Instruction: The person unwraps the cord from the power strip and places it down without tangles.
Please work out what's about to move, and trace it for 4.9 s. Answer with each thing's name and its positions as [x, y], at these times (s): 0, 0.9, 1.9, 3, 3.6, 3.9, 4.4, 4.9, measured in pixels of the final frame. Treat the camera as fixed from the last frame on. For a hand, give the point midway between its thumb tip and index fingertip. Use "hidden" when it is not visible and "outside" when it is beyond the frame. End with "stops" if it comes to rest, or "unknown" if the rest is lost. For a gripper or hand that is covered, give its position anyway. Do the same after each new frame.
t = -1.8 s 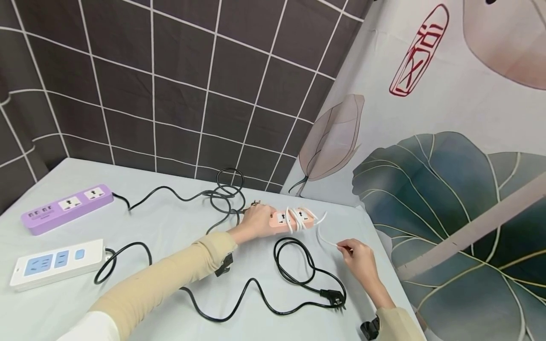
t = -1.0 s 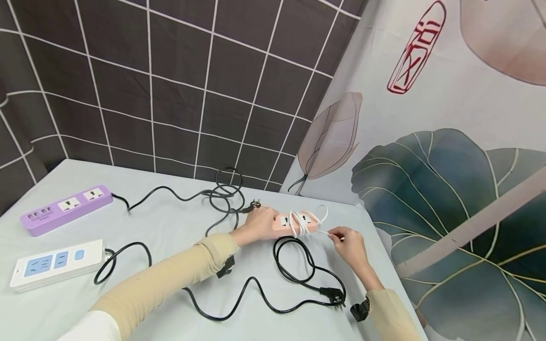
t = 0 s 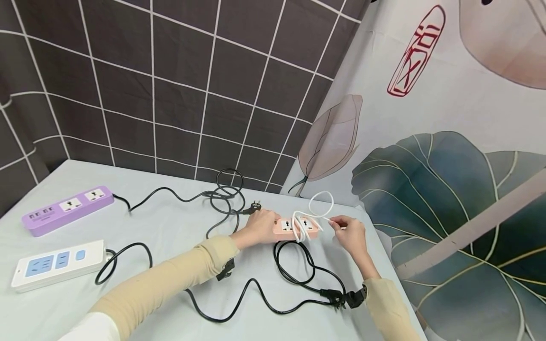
pink power strip with white cord: [293, 227] [291, 227] [291, 226] [285, 216] [285, 211] [285, 214] [286, 216] [286, 219]
left hand: [289, 235] [285, 233] [286, 232] [281, 225] [280, 222] [282, 223] [282, 225] [282, 228]
right hand: [335, 222] [340, 221] [348, 226] [359, 238] [362, 248] [357, 251] [352, 253] [346, 255]

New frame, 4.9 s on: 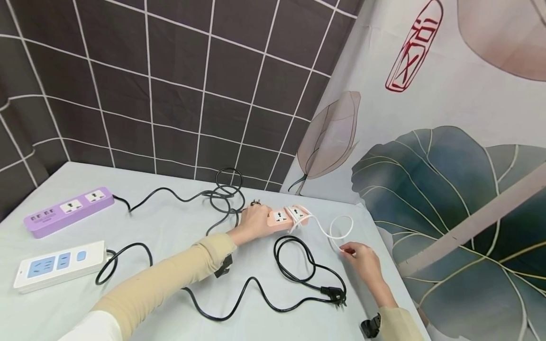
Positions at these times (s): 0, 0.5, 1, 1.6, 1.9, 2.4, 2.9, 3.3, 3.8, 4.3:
right hand: [346, 253] [349, 243] [328, 225] [312, 228] [313, 230] [314, 232] [321, 236] [324, 233] [325, 230] [326, 228]

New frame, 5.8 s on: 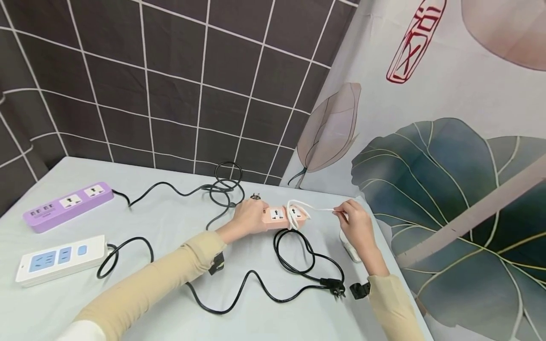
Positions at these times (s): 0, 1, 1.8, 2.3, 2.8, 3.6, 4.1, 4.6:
right hand: [339, 213] [352, 233] [340, 232] [331, 224] [320, 224] [326, 233] [332, 228] [336, 216]

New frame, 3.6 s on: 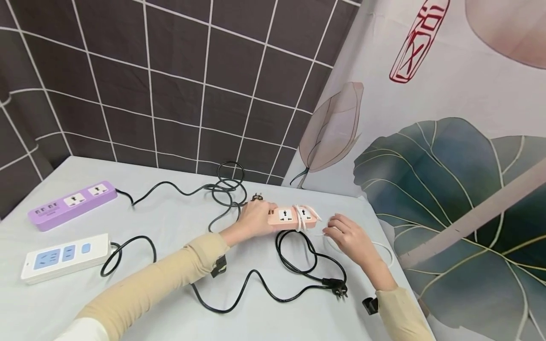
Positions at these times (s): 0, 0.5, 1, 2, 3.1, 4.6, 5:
left hand: [282, 221] [280, 223] [282, 221] [279, 219] [272, 215] [281, 220] [278, 221]
right hand: [329, 233] [334, 228] [338, 216] [349, 212] [350, 230] [323, 222] [328, 214]

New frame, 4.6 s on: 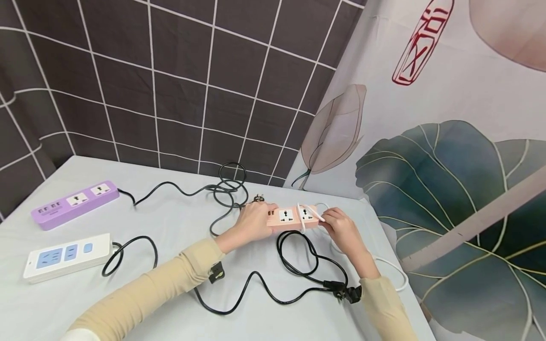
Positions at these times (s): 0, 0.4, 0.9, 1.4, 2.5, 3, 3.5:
pink power strip with white cord: [290, 217] [288, 218] [284, 213] [282, 211] [283, 215] [279, 214] hidden
left hand: [282, 221] [280, 222] [273, 218] [272, 216] [279, 219] [270, 216] unknown
right hand: [325, 223] [330, 216] [342, 218] [346, 223] [374, 217] [381, 228] unknown

